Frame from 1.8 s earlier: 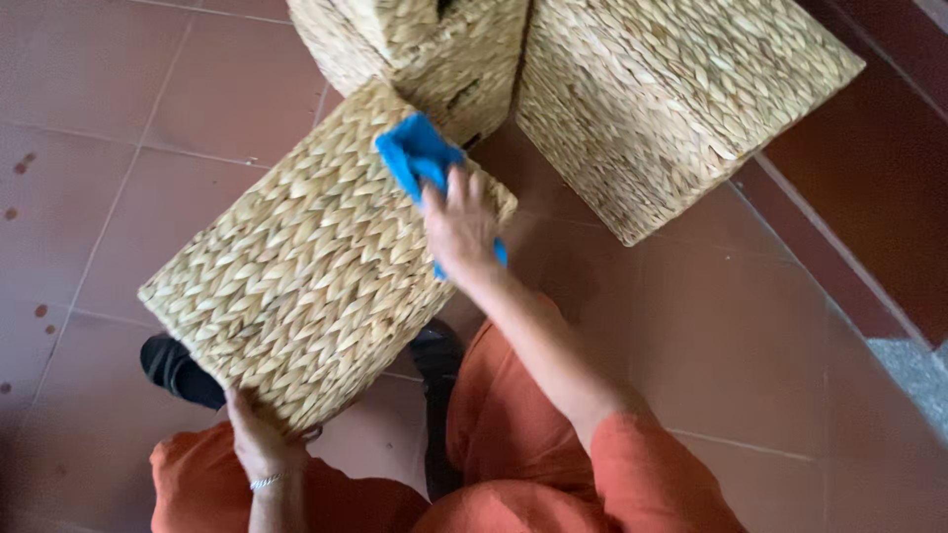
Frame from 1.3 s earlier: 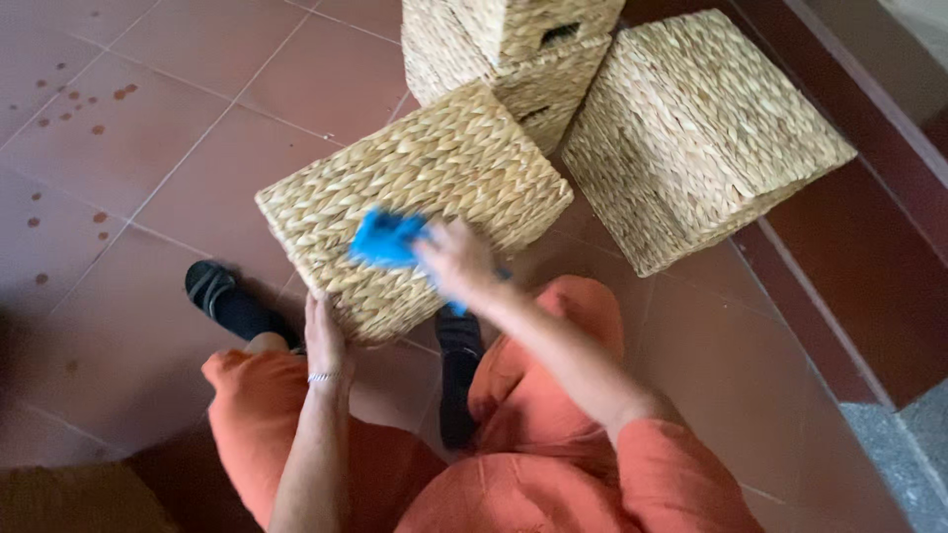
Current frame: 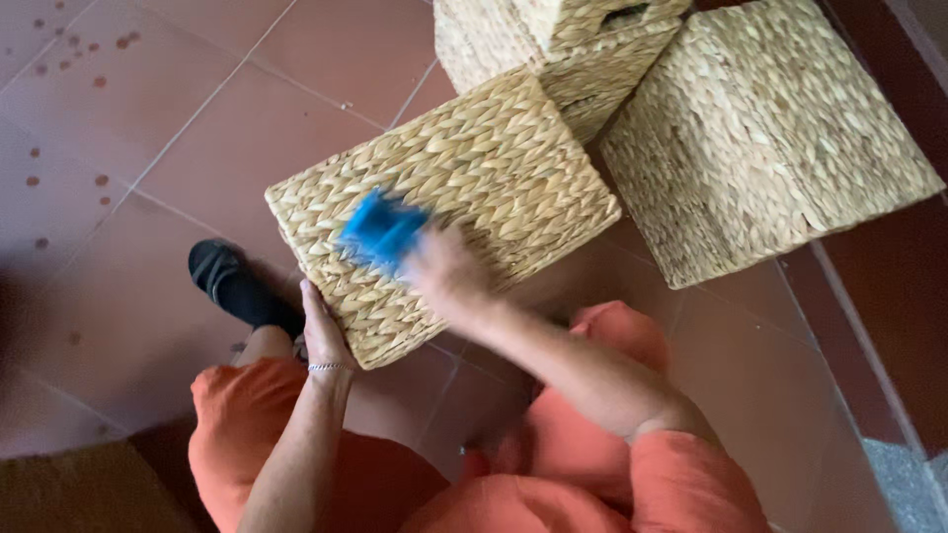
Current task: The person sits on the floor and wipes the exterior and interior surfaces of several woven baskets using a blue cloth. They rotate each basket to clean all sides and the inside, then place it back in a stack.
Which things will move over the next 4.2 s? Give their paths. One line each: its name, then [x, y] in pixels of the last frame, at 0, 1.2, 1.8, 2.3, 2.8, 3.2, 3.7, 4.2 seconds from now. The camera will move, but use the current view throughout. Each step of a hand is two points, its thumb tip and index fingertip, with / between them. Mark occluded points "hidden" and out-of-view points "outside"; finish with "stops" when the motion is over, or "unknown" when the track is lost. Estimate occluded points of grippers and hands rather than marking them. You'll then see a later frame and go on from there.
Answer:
rectangular woven basket: [441, 215] [449, 209] [445, 216] [441, 208] [438, 211] [457, 206] [458, 209] [460, 197]
blue cloth: [385, 232] [524, 161] [413, 293] [417, 254] [548, 144] [417, 176] [518, 85] [352, 298]
left hand: [304, 285]/[336, 267] [311, 287]/[346, 264] [302, 289]/[336, 271] [300, 291]/[333, 275] [309, 285]/[341, 269] [316, 283]/[348, 271] [324, 280]/[360, 264] [325, 288]/[348, 273]
right hand: [422, 257]/[426, 246] [537, 199]/[532, 186] [460, 310]/[456, 301] [450, 296]/[437, 279] [536, 179]/[559, 146] [425, 209]/[434, 221] [511, 107]/[527, 92] [404, 300]/[388, 290]

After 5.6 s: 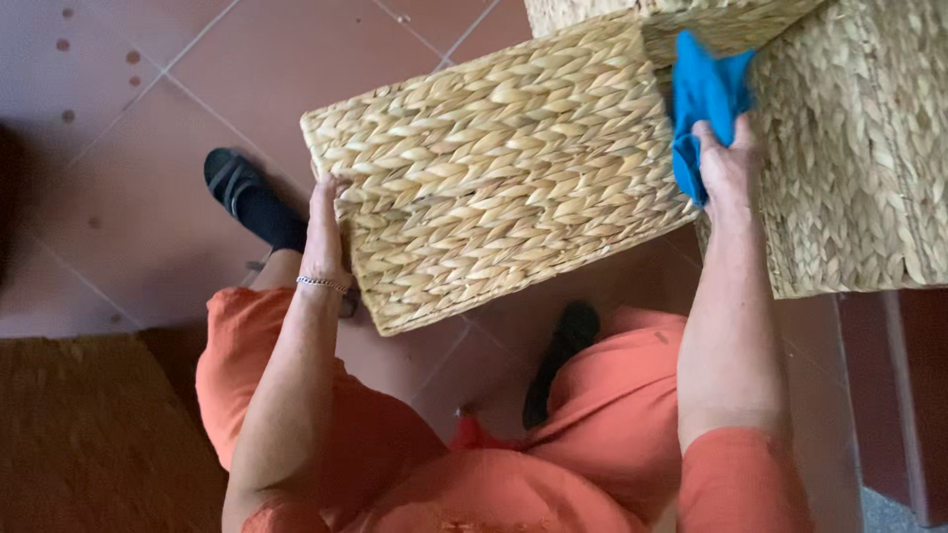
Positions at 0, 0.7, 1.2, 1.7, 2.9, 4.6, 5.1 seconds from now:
rectangular woven basket: [501, 170] [524, 126] [519, 138] [544, 129] [534, 143] [503, 162] [518, 166]
blue cloth: [707, 101] [723, 184] [743, 56] [390, 178] [633, 51] [758, 165] [764, 166]
large black-handled scissors: [345, 301] [345, 301] [345, 301] [345, 301] [345, 301] [345, 301] [330, 283]
left hand: [334, 180]/[370, 178] [372, 242]/[314, 177] [443, 272]/[343, 197] [441, 270]/[362, 201] [445, 260]/[356, 191] [339, 225]/[321, 169] [369, 276]/[358, 278]
right hand: [694, 126]/[707, 111] [723, 153]/[732, 132] [733, 126]/[767, 85] [455, 203]/[441, 192] [596, 108]/[618, 77] [751, 158]/[798, 129] unknown

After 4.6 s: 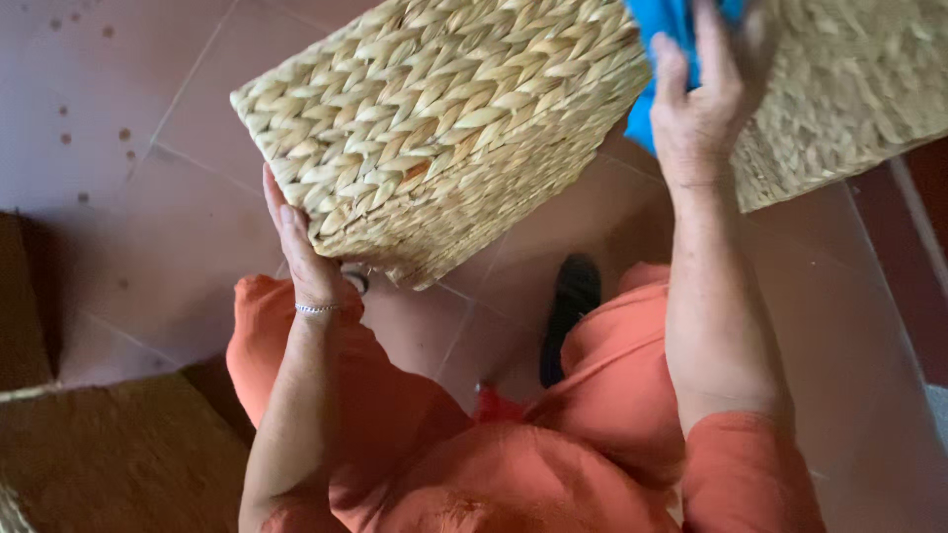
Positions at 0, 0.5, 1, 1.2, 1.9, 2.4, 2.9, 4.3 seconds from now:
rectangular woven basket: [452, 126] [466, 125] [481, 125] [448, 127] stops
blue cloth: [670, 44] [667, 41] [664, 36] [415, 36] [377, 106] stops
large black-handled scissors: [353, 277] [332, 286] [343, 308] [363, 307] [547, 259] [632, 204] [628, 182] [584, 163]
left hand: [288, 208]/[271, 167] [369, 272]/[360, 277] [372, 299]/[362, 296] [404, 311]/[402, 305] [497, 326]/[507, 313] [604, 332]/[631, 318] [518, 112]/[534, 89] [535, 70]/[548, 64]

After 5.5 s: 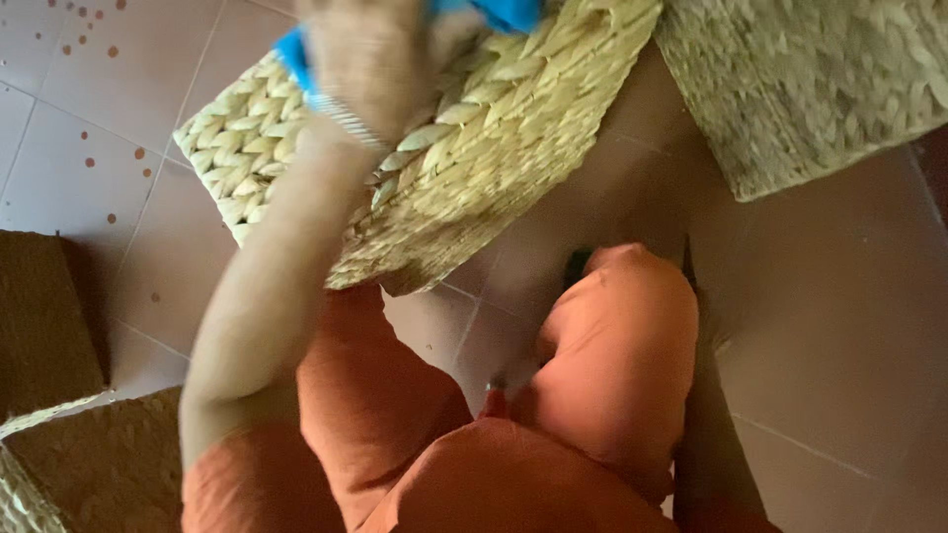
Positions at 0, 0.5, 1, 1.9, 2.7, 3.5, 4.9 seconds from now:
blue cloth: hidden [323, 99] [277, 125] [385, 105] [435, 111] [443, 74] [447, 56]
right hand: [666, 305]/[679, 303] [674, 297]/[684, 294] [498, 162]/[489, 121] [458, 170]/[475, 70] [529, 98]/[542, 28] [524, 103]/[561, 30] [536, 97]/[556, 39]

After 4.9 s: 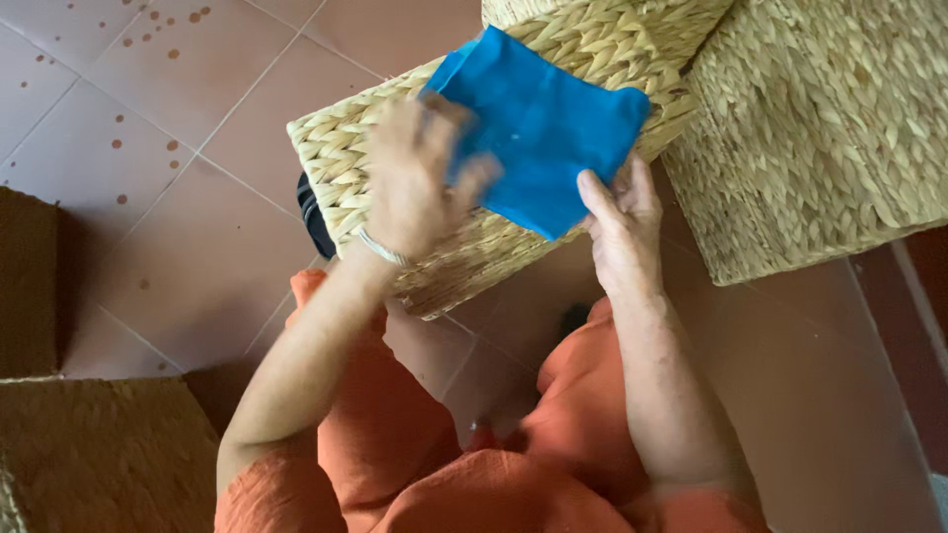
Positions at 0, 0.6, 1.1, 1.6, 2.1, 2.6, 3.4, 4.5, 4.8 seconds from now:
rectangular woven basket: [496, 155] [496, 155] [502, 140] [513, 131] [514, 131] [501, 141] [499, 140] [502, 144] [495, 148]
blue cloth: [536, 130] [522, 128] [508, 88] [391, 116] [445, 61] outside [658, 9] [448, 97] [350, 178]
left hand: [495, 182]/[470, 117] [535, 250]/[497, 179] [412, 202]/[344, 152] [440, 225]/[352, 166] [442, 229]/[354, 173] [440, 231]/[342, 173] [440, 233]/[334, 177] [414, 244]/[332, 199] [406, 260]/[324, 217]
right hand: [585, 175]/[604, 137] [512, 145]/[517, 115] [457, 160]/[492, 94] [439, 168]/[414, 147] [439, 114]/[443, 94] [581, 26]/outside [630, 53]/[624, 25] [450, 163]/[440, 140] [402, 225]/[383, 206]

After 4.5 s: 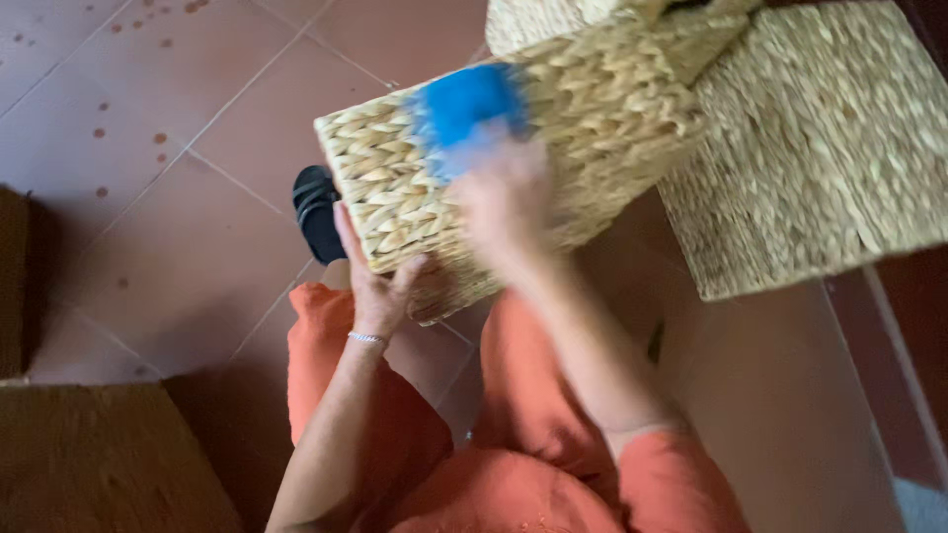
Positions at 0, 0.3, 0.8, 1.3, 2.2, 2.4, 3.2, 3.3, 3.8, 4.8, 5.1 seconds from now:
rectangular woven basket: [511, 163] [502, 166] [500, 178] [480, 177] [479, 206] [481, 201] [478, 190] [477, 183] [476, 184] [483, 183] [466, 200]
blue cloth: [471, 118] [374, 194] [515, 135] [666, 120] [655, 156] [603, 130] [516, 150] [408, 218] [605, 108] [469, 169] [471, 204]
left hand: [422, 258]/[340, 210] [412, 273]/[331, 228] [419, 272]/[329, 220] [419, 278]/[337, 219] [350, 262]/[357, 267] [370, 249]/[338, 223] [319, 224]/[343, 206] [315, 229]/[339, 209] [334, 222]/[338, 200] [343, 218]/[343, 195] [326, 226]/[346, 205]
right hand: [469, 182]/[461, 160] [421, 241]/[404, 223] [502, 196]/[507, 167] [652, 160]/[657, 136] [668, 140]/[681, 114] [574, 159]/[575, 141] [500, 190]/[506, 178] [433, 257]/[427, 242] [589, 132]/[582, 114] [470, 227]/[468, 200] [502, 246]/[483, 235]

